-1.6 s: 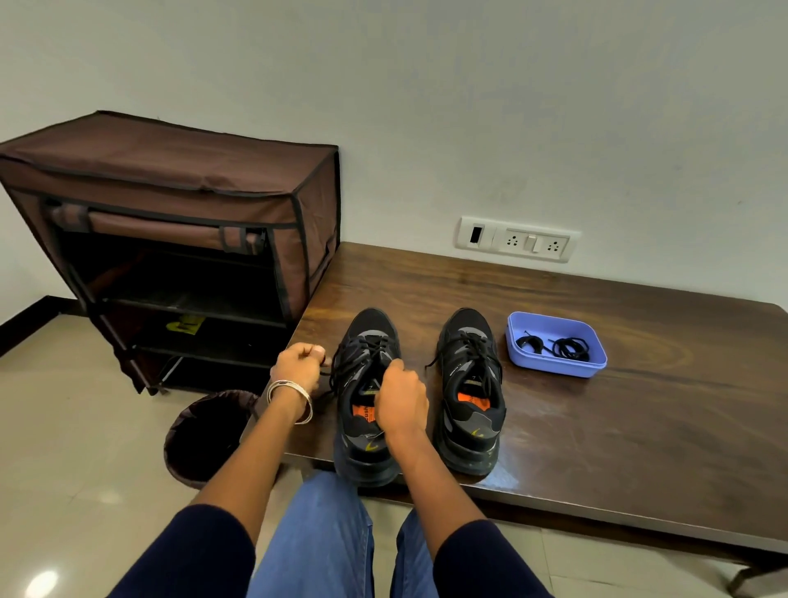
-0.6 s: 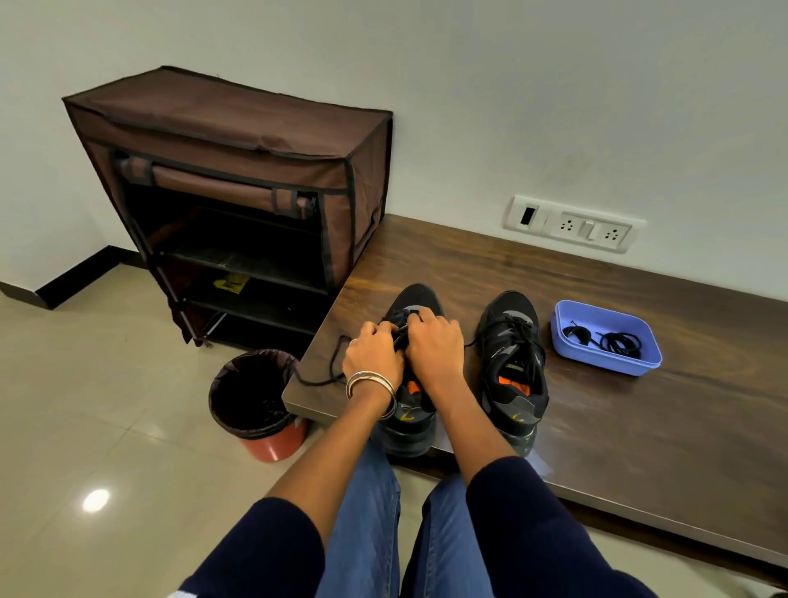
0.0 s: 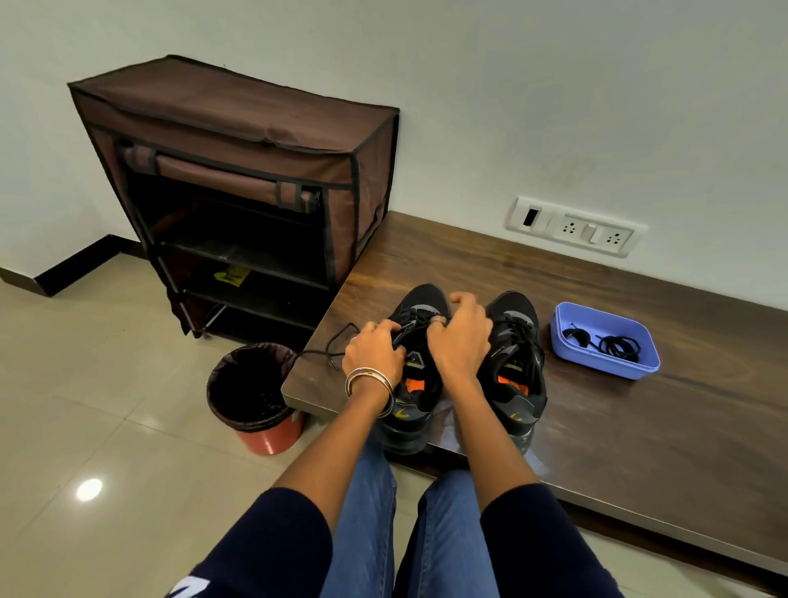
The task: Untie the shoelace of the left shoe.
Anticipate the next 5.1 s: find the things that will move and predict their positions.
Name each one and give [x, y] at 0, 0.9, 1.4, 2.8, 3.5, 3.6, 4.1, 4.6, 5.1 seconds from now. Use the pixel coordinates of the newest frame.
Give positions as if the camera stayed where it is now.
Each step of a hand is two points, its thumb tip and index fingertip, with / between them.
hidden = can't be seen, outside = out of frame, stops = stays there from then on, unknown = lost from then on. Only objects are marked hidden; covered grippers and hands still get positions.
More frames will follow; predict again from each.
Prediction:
left hand: [399, 344]/[396, 324] [399, 343]/[394, 324] [397, 342]/[393, 323] [398, 339]/[393, 314] [398, 339]/[393, 318] [402, 339]/[392, 317] [417, 316]/[418, 314] [411, 304]/[405, 301] [422, 313]/[420, 308]
right hand: [442, 321]/[451, 303] [440, 316]/[443, 297] [488, 306]/[484, 300] [422, 335]/[420, 329] [471, 309]/[476, 302] [464, 317]/[472, 304] [433, 344]/[438, 339] [439, 347]/[443, 337] [439, 347]/[440, 339]

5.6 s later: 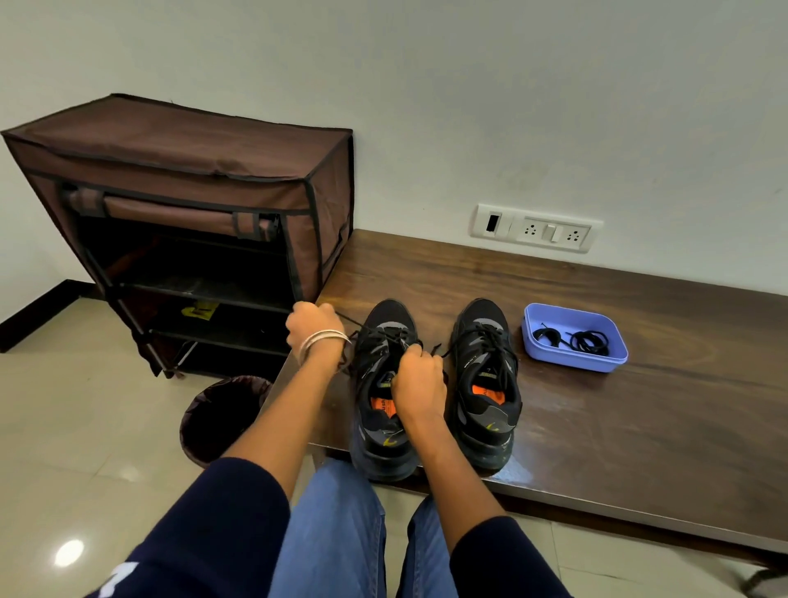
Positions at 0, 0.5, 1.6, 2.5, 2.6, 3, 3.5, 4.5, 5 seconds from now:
black shoelace: [372, 332] [402, 340] [404, 342] [382, 337] [371, 340] [326, 363] [372, 340] [375, 345] [386, 338]
left hand: [320, 308]/[312, 315] [396, 337]/[398, 329] [399, 334]/[393, 332] [349, 303]/[358, 304] [343, 296]/[350, 297] [396, 367]/[379, 344] [374, 348]/[363, 339] [374, 352]/[366, 348] [375, 353]/[368, 348]
right hand: [410, 368]/[413, 355] [413, 364]/[413, 355] [414, 366]/[415, 358] [406, 370]/[415, 353] [407, 370]/[415, 354] [411, 363]/[415, 352] [391, 345]/[389, 330] [394, 348]/[388, 349] [413, 320]/[410, 302]

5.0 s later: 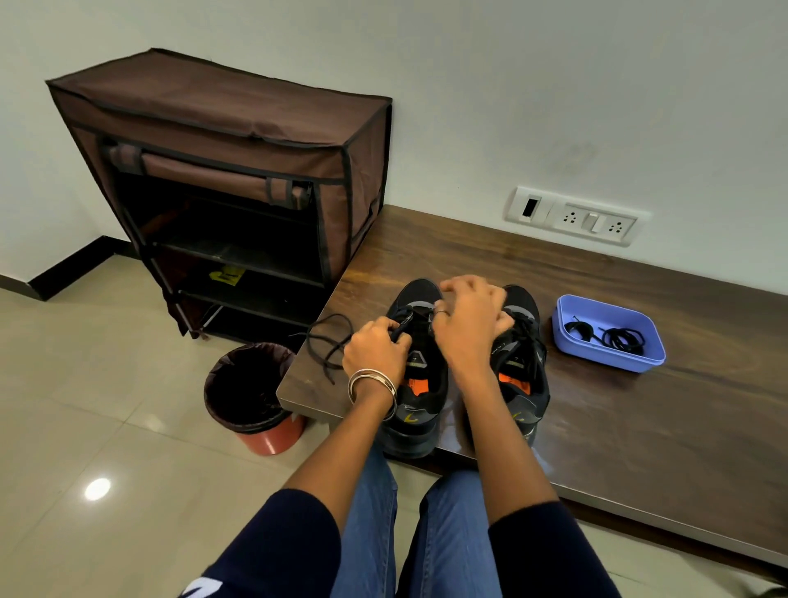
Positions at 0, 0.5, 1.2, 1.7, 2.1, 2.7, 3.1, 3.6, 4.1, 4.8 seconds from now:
black shoelace: [415, 317] [422, 308] [410, 315] [429, 311] [409, 319] [419, 314] [415, 310] [444, 320] [429, 307] [400, 303]
left hand: [402, 331]/[394, 325] [400, 331]/[393, 325] [401, 332]/[394, 326] [402, 331]/[396, 327] [402, 330]/[395, 325] [403, 334]/[397, 328] [403, 296]/[406, 303] [427, 310]/[424, 305] [417, 297]/[423, 286] [388, 270]/[389, 279]
right hand: [444, 300]/[442, 281] [477, 283]/[471, 274] [428, 315]/[417, 310] [443, 304]/[445, 294] [421, 321]/[419, 323] [432, 331]/[446, 327] [429, 346]/[439, 333] [441, 351]/[446, 336] [432, 354]/[444, 336] [430, 355]/[445, 338]

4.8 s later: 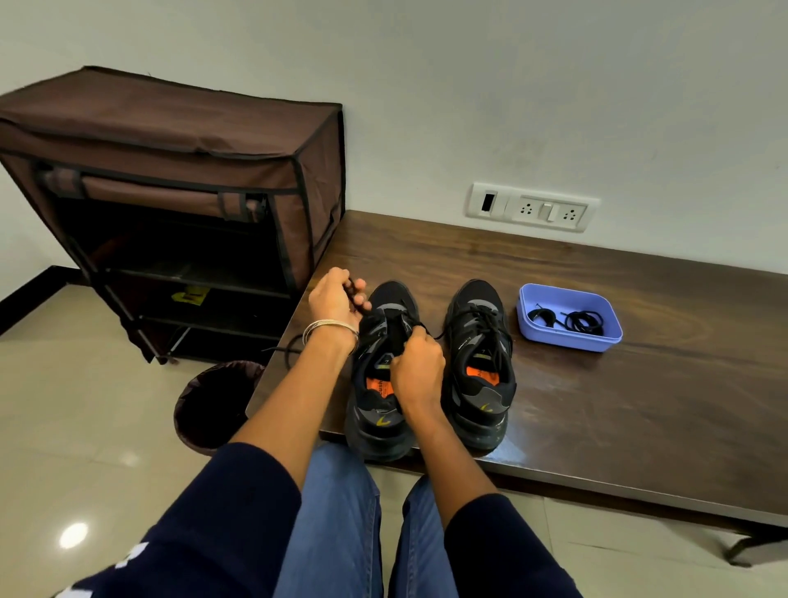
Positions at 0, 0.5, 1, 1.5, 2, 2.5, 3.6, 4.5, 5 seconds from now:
black shoelace: [363, 308] [404, 314] [382, 301] [404, 316] [355, 325] [401, 317] [318, 353] [363, 315] [352, 320]
left hand: [349, 276]/[350, 285] [396, 310]/[391, 308] [356, 250]/[364, 244] [396, 314]/[393, 319] [352, 256]/[364, 267] [389, 314]/[394, 322] [374, 332]/[366, 332] stops
right hand: [399, 356]/[413, 338] [407, 353]/[414, 335] [402, 356]/[416, 334] [410, 351]/[416, 332] [402, 355]/[417, 333] [404, 355]/[418, 332] [388, 340]/[389, 322] [428, 309]/[432, 302] [404, 300]/[398, 301]

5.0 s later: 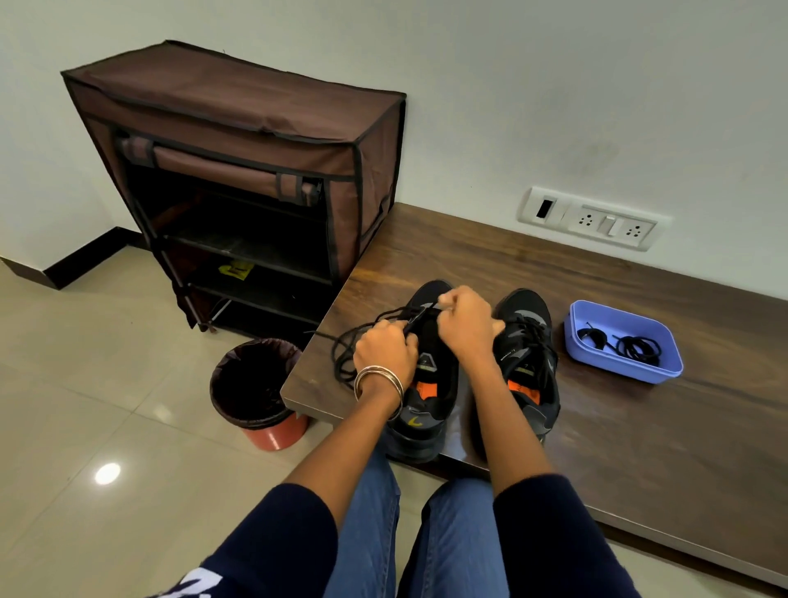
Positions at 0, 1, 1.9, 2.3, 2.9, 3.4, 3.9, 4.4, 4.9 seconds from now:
black shoelace: [394, 316] [435, 306] [455, 307] [421, 313] [462, 313] [418, 315] [446, 277] [462, 244] [445, 285]
left hand: [410, 329]/[405, 326] [411, 330]/[406, 324] [411, 330]/[405, 326] [412, 330]/[406, 327] [412, 331]/[406, 326] [413, 331]/[409, 324] [414, 336]/[410, 322] [447, 313]/[419, 278] [437, 263]/[450, 281]
right hand: [450, 301]/[444, 302] [472, 298]/[485, 271] [480, 294]/[488, 273] [439, 303]/[438, 313] [490, 288]/[486, 284] [434, 321]/[435, 322] [443, 227]/[451, 242] [454, 145]/[469, 167] [415, 327]/[448, 321]

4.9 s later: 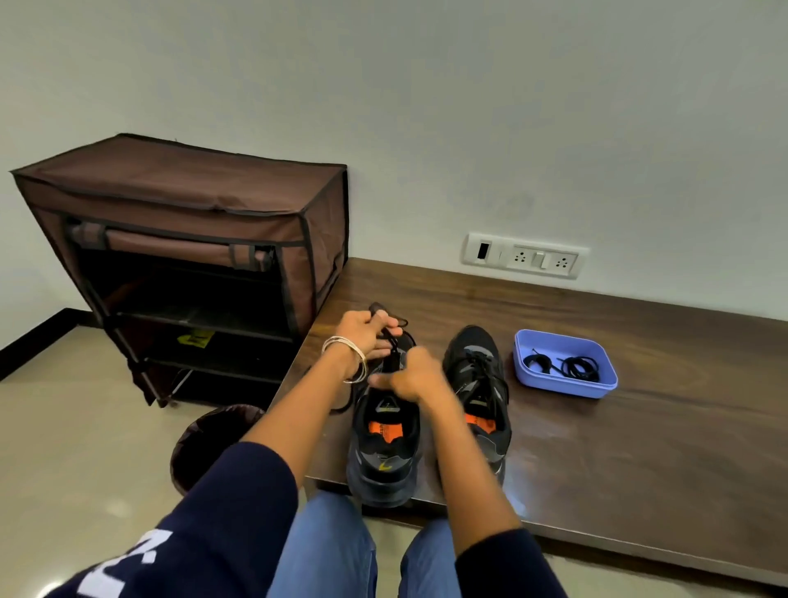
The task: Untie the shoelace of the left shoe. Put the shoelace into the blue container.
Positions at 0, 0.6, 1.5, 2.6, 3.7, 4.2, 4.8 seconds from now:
black shoelace: [394, 333] [389, 237] [351, 325] [351, 330] [346, 328] stops
left hand: [385, 313]/[398, 328] [339, 127]/[359, 137] [395, 393]/[379, 376] [379, 369]/[372, 353] [393, 341]/[397, 339] [366, 334]/[374, 332] [357, 345]/[356, 338]
right hand: [369, 376]/[402, 366] [370, 385]/[409, 362] [393, 366]/[369, 346] [418, 335]/[415, 344] [407, 379]/[413, 377] stops

